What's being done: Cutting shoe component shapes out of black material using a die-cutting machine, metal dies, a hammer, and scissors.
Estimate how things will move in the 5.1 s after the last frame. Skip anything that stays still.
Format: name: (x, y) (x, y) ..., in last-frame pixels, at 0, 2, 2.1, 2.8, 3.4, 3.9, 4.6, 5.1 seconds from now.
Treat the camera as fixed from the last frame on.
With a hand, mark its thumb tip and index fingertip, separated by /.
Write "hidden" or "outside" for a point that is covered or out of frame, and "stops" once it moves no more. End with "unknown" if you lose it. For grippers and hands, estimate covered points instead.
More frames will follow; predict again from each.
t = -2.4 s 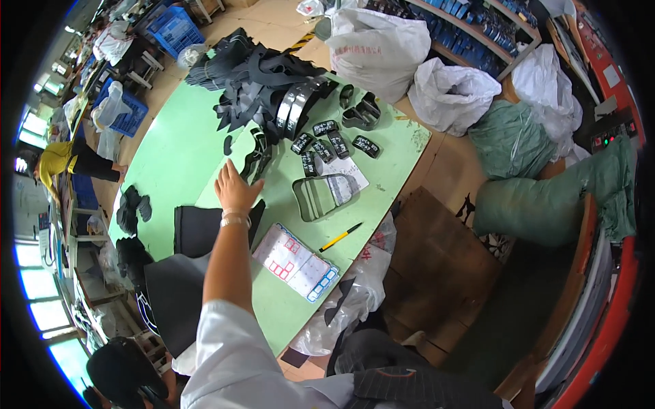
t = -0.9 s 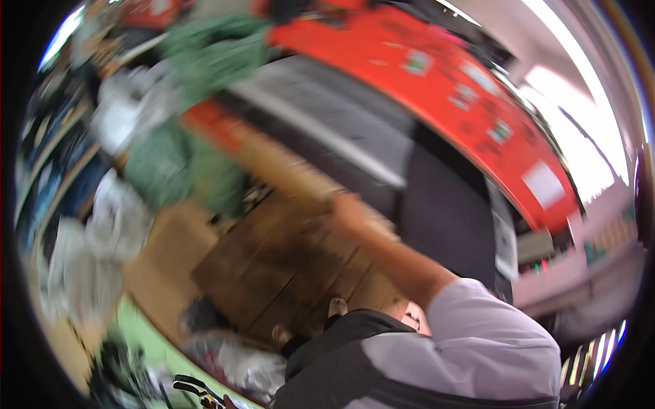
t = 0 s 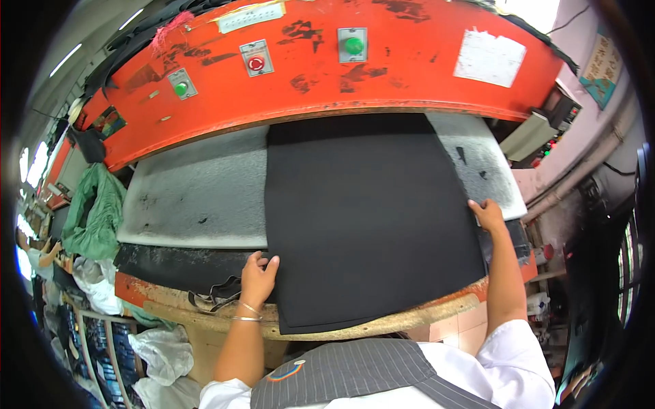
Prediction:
curved metal cutting die: (216, 297) (216, 297) (216, 297) (216, 297) (216, 297) (216, 297) (273, 182) (269, 176)
black material sheet: (368, 220) (339, 179) (340, 178) (328, 176) (339, 172) (329, 173) stops
left hand: (277, 262)/(260, 255) (242, 207)/(235, 205) (242, 208)/(235, 206) (239, 208)/(234, 215) (261, 209)/(252, 214) (234, 210)/(232, 209) (240, 225)/(241, 218) (255, 231)/(252, 216)
right hand: (469, 204)/(482, 208) (424, 177)/(430, 174) (425, 177)/(430, 174) (420, 169)/(425, 168) (445, 176)/(450, 176) (326, 198)/(328, 180) (282, 173)/(261, 180) (271, 229)/(278, 184)

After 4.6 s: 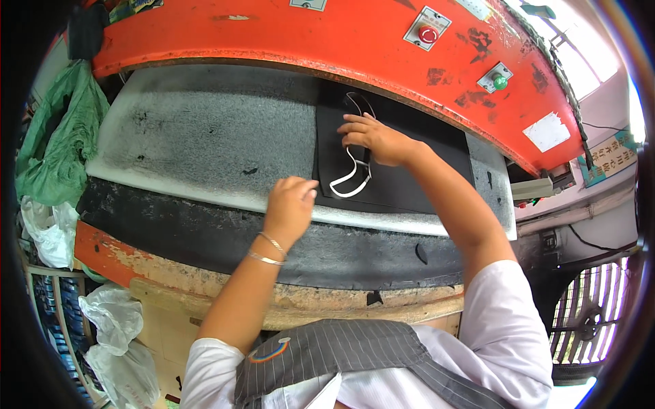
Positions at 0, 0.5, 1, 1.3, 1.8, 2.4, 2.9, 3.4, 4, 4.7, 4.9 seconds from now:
curved metal cutting die: (357, 151) (349, 141) (345, 141) (342, 153) (451, 163) (460, 173) (458, 174) (439, 165) (342, 145) (403, 147) (457, 168)
left hand: (313, 192)/(315, 184) (321, 202)/(323, 183) (318, 203)/(320, 184) (316, 202)/(318, 184) (297, 202)/(303, 182) (302, 196)/(299, 175) (304, 194)/(300, 184) (315, 195)/(312, 186) (323, 200)/(320, 186) (308, 201)/(309, 189) (315, 194)/(315, 182)
right hand: (373, 147)/(347, 145) (339, 203)/(357, 155) (336, 204)/(350, 155) (346, 139)/(333, 132) (446, 178)/(458, 173) (455, 214)/(463, 189) (456, 212)/(462, 193) (431, 199)/(438, 186) (340, 198)/(351, 170) (399, 200)/(407, 195) (451, 213)/(457, 208)

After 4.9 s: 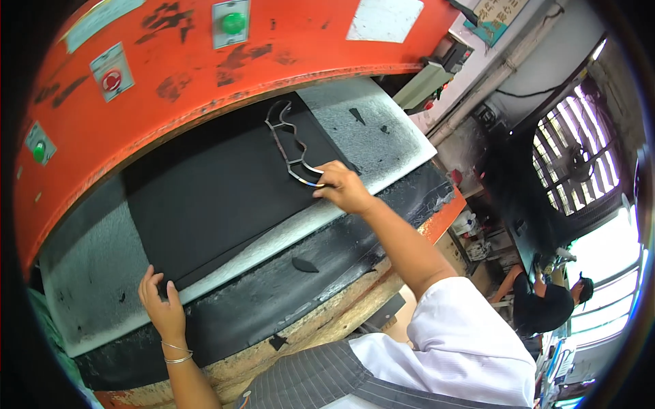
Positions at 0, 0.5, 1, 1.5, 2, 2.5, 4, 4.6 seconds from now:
curved metal cutting die: (291, 144) (303, 141) (299, 143) (290, 144) (299, 145) (307, 151) (307, 143) (312, 147)
left hand: (169, 285)/(161, 275) (304, 204)/(300, 195) (293, 190)/(283, 158) (284, 190)/(281, 163) (291, 188)/(291, 159) (301, 183)/(293, 154) (308, 181)/(296, 155) (158, 138)/(141, 134)
right hand: (317, 195)/(320, 186) (339, 180)/(329, 153) (325, 197)/(319, 164) (325, 191)/(318, 170) (328, 191)/(319, 169) (344, 166)/(340, 143) (333, 190)/(326, 163) (334, 186)/(333, 152)

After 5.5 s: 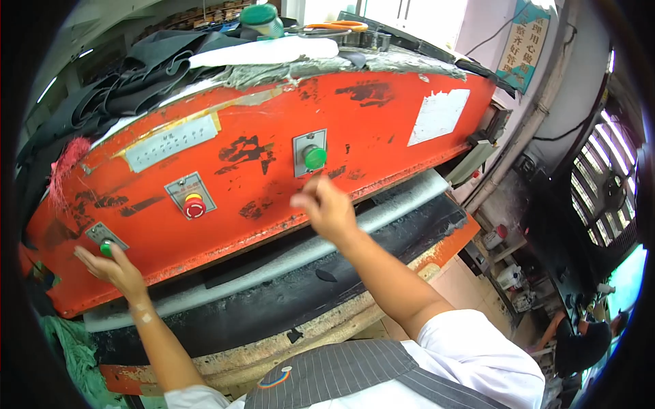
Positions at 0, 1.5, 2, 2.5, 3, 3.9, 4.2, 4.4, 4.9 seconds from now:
curved metal cutting die: hidden (363, 225) (367, 238) (369, 244) (370, 238) stops
green and yellow hammer: (262, 20) (262, 20) (262, 20) (262, 20) (262, 20) (230, 21) (361, 96) (453, 179) (488, 221)
left hand: (109, 244)/(78, 246) (352, 323)/(347, 320) (370, 308)/(369, 293) (372, 312)/(371, 296) (367, 303)/(366, 289) (364, 288)/(365, 277) (350, 288)/(349, 279) (360, 287)/(359, 278) (345, 290)/(345, 282)
right hand: (294, 199)/(308, 194) (368, 252)/(373, 237) (377, 277)/(384, 272) (382, 286)/(397, 281) (384, 268)/(389, 261) (220, 3)/(221, 13) outside/(294, 2) (432, 228)/(424, 194) (474, 265)/(469, 258)

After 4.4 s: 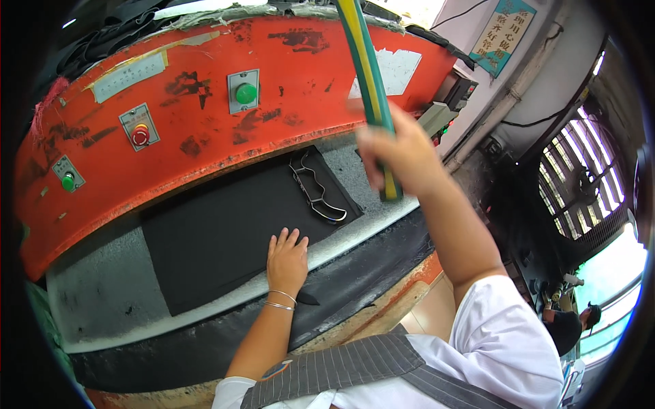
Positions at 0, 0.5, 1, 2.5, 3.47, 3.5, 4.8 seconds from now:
curved metal cutting die: (313, 188) (313, 188) (313, 188) (313, 188) (308, 187) (307, 186) (389, 245)
green and yellow hammer: (368, 77) (437, 169) (431, 201) (478, 196) (353, 301) stops
left hand: (304, 248)/(304, 240) (289, 252)/(289, 243) (291, 254)/(292, 245) (295, 251)/(295, 242) (316, 239)/(314, 227) (322, 235)/(320, 221) (303, 214)/(299, 206)
right hand: (356, 140)/(350, 113) (431, 220)/(425, 213) (408, 240)/(409, 232) (440, 229)/(427, 226) (326, 229)/(330, 221) (326, 229)/(329, 220) (425, 255)/(418, 249)

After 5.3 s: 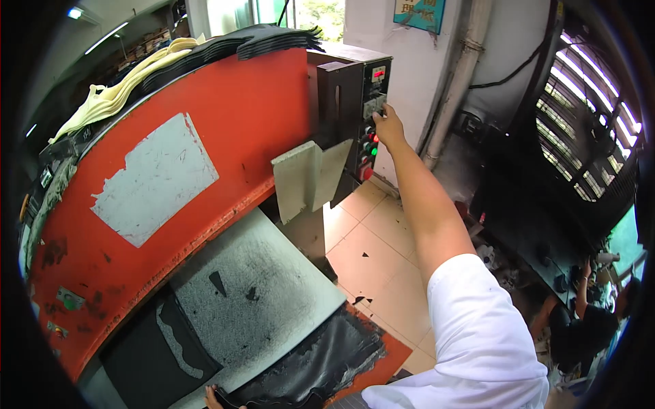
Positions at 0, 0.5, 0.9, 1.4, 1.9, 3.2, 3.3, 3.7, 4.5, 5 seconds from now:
curved metal cutting die: hidden hidden hidden (246, 408) outside (138, 362) (139, 360) (147, 354) (143, 392) (143, 392)
curved black cut piece: hidden hidden hidden (284, 397) hidden outside stops
left hand: (245, 407)/(207, 389) (244, 408)/(206, 393) (244, 407)/(207, 389) (197, 391)/(183, 376) outside/(183, 392) (164, 375)/(148, 356) (172, 376)/(152, 354) (175, 385)/(161, 364) (137, 377)/(127, 365) unknown
right hand: (373, 111)/(379, 105) (367, 112)/(373, 105) (368, 109)/(372, 100) outside/(288, 401) outside (183, 383)/(170, 346) (192, 384)/(174, 355) (193, 386)/(180, 370) (190, 390)/(174, 365) (97, 364)/(102, 361)

